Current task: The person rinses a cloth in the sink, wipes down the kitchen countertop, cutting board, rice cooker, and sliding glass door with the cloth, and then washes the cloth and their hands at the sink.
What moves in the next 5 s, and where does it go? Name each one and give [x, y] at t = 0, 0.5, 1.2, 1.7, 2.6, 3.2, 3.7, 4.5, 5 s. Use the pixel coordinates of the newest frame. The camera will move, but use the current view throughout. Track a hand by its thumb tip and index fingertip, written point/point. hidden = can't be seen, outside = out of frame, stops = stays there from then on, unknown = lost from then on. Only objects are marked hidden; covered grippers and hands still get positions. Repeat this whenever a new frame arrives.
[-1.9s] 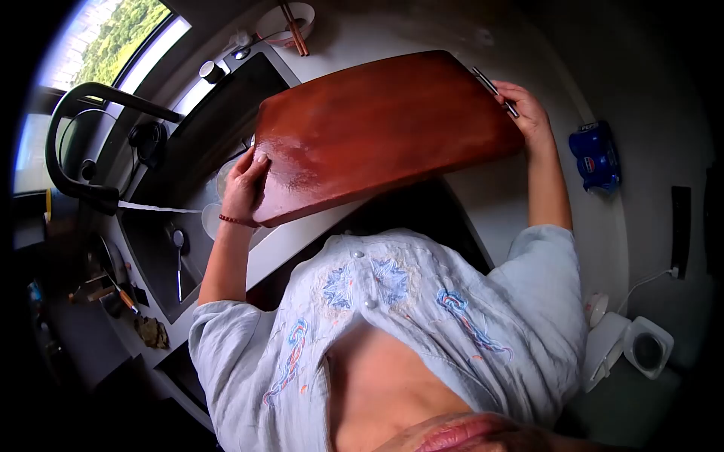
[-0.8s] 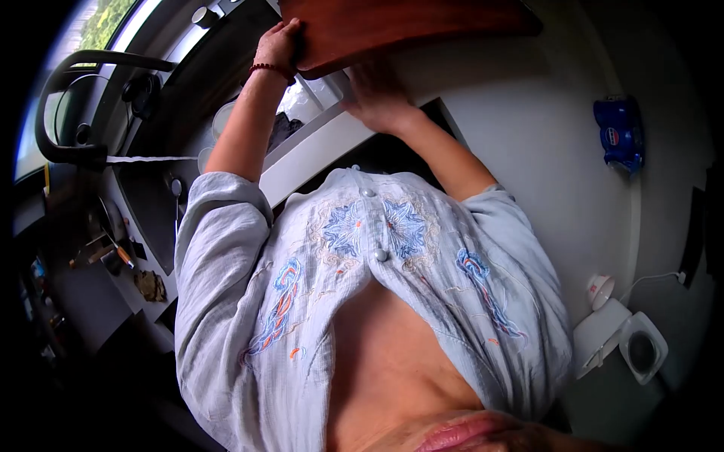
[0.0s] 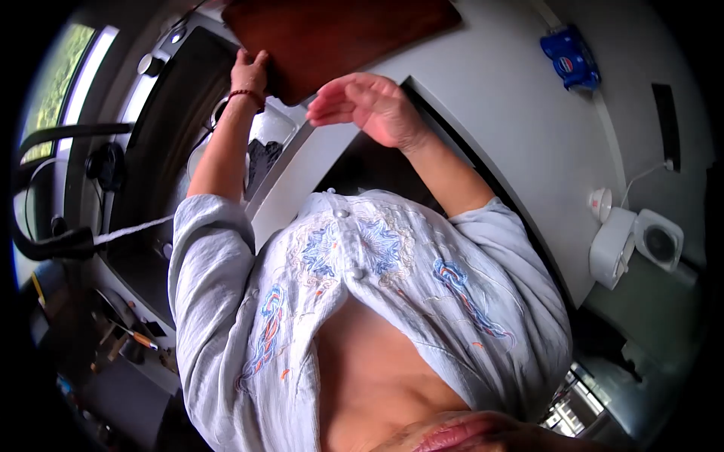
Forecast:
reddish wooden cutting board: [334, 34] [321, 9] stops
dark gray cloth: [261, 160] [261, 160] [261, 160] [253, 192] [174, 201] [177, 207] [183, 193] [179, 147] [179, 112]
left hand: [265, 48]/[259, 43] [193, 165]/[199, 164] [158, 204]/[158, 206] [172, 206]/[179, 202] [134, 217]/[144, 210] [144, 220]/[146, 220] [160, 209]/[162, 203] [196, 201]/[192, 195] [165, 141]/[144, 122]
right hand: [357, 81]/[326, 90] [202, 141]/[197, 146] [141, 209]/[149, 222] [235, 192]/[237, 188] [148, 214]/[152, 220] [146, 221]/[152, 227] [152, 205]/[161, 209] [166, 208]/[172, 201] [153, 103]/[153, 103]

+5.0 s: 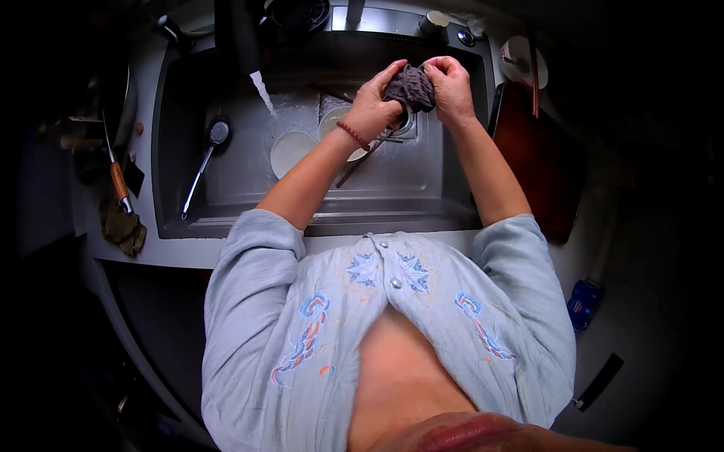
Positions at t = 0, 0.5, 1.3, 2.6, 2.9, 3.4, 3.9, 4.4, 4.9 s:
dark gray cloth: [411, 88] [424, 23] [413, 18] [501, 253] [539, 338] [516, 372] [544, 300] [525, 261] [483, 299]
left hand: [403, 105]/[406, 62] [421, 32]/[414, 20] [416, 31]/[408, 8] [480, 199]/[487, 194] [543, 317]/[546, 314] [508, 362]/[515, 356] [526, 301]/[530, 297] [484, 261]/[487, 255] [432, 269]/[441, 258]
right hand: [425, 63]/[424, 61] [427, 16]/[425, 7] [421, 8]/[432, 8] [495, 235]/[496, 232] [542, 335]/[543, 333] [508, 358]/[512, 367] [537, 284]/[550, 284] [494, 244]/[503, 233] [491, 264]/[497, 250]

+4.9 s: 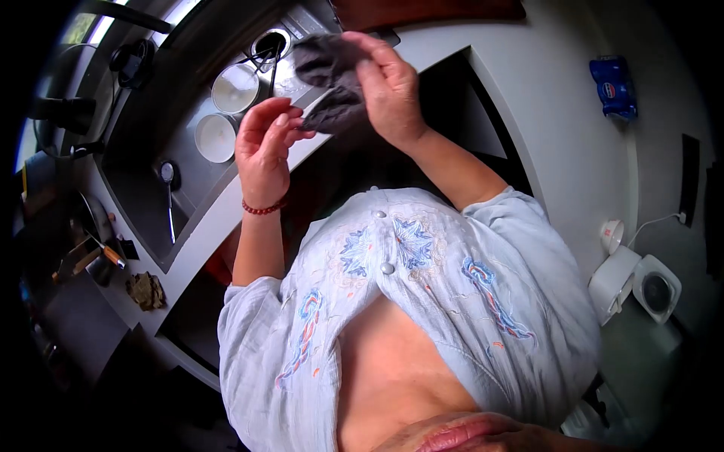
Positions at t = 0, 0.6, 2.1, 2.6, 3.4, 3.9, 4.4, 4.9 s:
dark gray cloth: [331, 79] [294, 119] [356, 144] [596, 213] [617, 141] [619, 151] [623, 167] [600, 110]
left hand: [290, 109]/[296, 92] [303, 152]/[293, 140] [379, 159]/[392, 147] [576, 212]/[590, 210] [597, 175]/[612, 161] [609, 155]/[622, 151] [611, 165]/[617, 159] [581, 111]/[599, 100]
right hand: [372, 55]/[360, 36] [308, 143]/[285, 132] [404, 150]/[402, 146] [591, 220]/[601, 220] [614, 139]/[626, 136] [615, 163]/[617, 157] [617, 157]/[625, 154] [585, 108]/[594, 96]

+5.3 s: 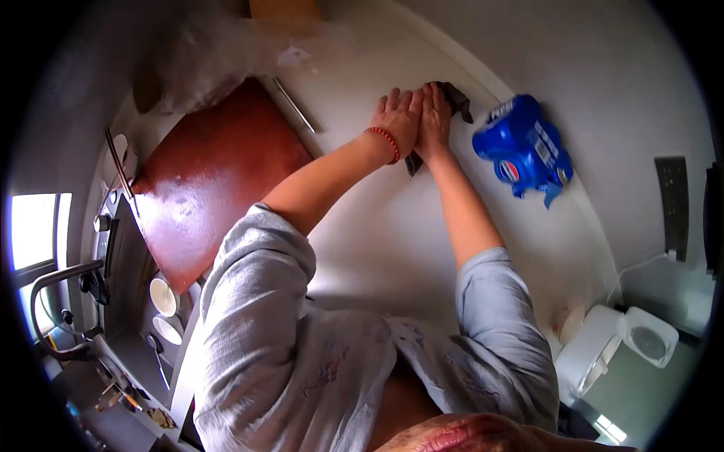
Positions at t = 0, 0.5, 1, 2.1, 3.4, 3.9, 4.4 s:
dark gray cloth: [446, 107] [365, 18] [369, 33] [348, 14] [380, 47] [397, 23] [389, 13]
left hand: [409, 123]/[418, 87] [353, 66]/[354, 52] [343, 74]/[345, 50] [349, 78]/[353, 55] [337, 96]/[346, 80] [326, 103]/[341, 87] [334, 110]/[336, 95]
right hand: [406, 109]/[421, 84] [365, 9]/[367, 1] [358, 36]/[348, 23] [342, 20]/[336, 11] [381, 41]/[375, 31] [402, 41]/[402, 37] [397, 16]/outside

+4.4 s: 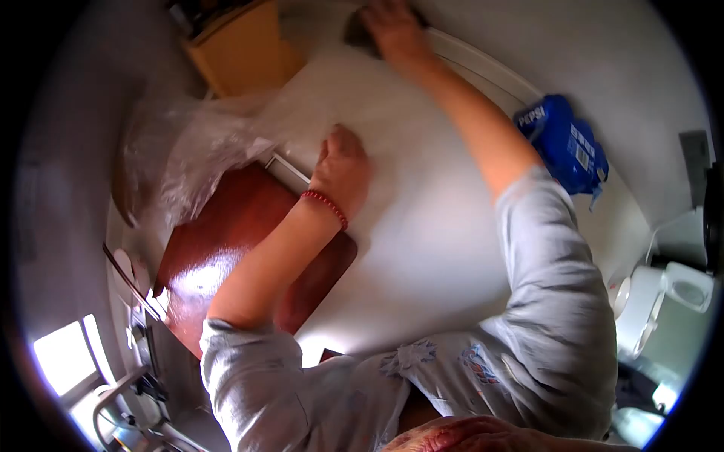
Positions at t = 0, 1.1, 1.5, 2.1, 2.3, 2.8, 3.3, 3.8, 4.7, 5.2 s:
dark gray cloth: [373, 28] [443, 74] [429, 60] [454, 82] [428, 122] [456, 109] [484, 152] [514, 191] [583, 158] [588, 132]
blue Pepsi can pack: [563, 147] [563, 147] [563, 147] [563, 147] [563, 147] [563, 147] [563, 147] [565, 167] [618, 233] [618, 233]
left hand: [348, 167]/[343, 147] [352, 162]/[345, 143] [353, 163]/[345, 141] [359, 161]/[350, 142] [357, 158]/[348, 141] [359, 161]/[353, 142] [484, 162]/[484, 128] [534, 174]/[547, 129] [576, 169]/[585, 168] [575, 150]/[592, 146]
right hand: [384, 30]/[373, 11] [431, 85]/[436, 65] [409, 70]/[416, 50] [444, 89]/[460, 66] [432, 138]/[426, 108] [463, 133]/[468, 108] [617, 212]/[619, 201] [612, 188]/[604, 176] [593, 216]/[606, 202] [575, 166]/[582, 149]

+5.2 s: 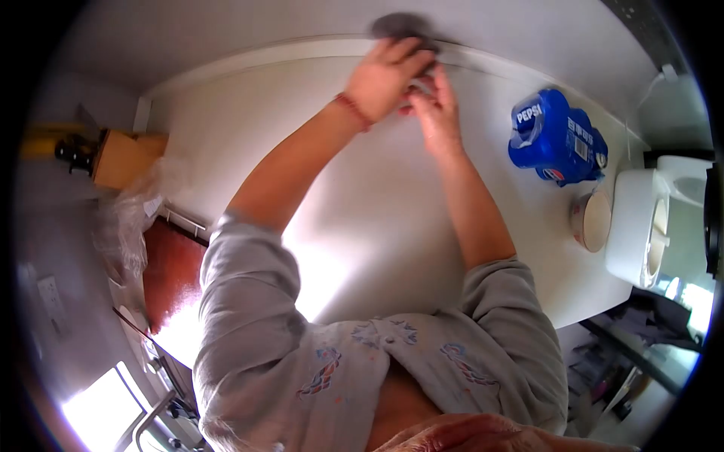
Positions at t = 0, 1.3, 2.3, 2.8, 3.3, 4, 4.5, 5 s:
dark gray cloth: [405, 40] [192, 177] [305, 148] [262, 265] [229, 325] [232, 415] [259, 339] [311, 170]
left hand: [399, 69]/[420, 51] [222, 177]/[207, 162] [330, 172]/[336, 151] [287, 293]/[289, 274] [252, 342]/[242, 327] [228, 414]/[220, 407] [261, 346]/[264, 339] [323, 193]/[330, 176]
right hand: [410, 87]/[424, 61] [213, 177]/[199, 162] [343, 166]/[334, 144] [294, 290]/[282, 278] [255, 334]/[240, 331] [230, 409]/[222, 406] [282, 335]/[261, 338] [343, 182]/[335, 173]

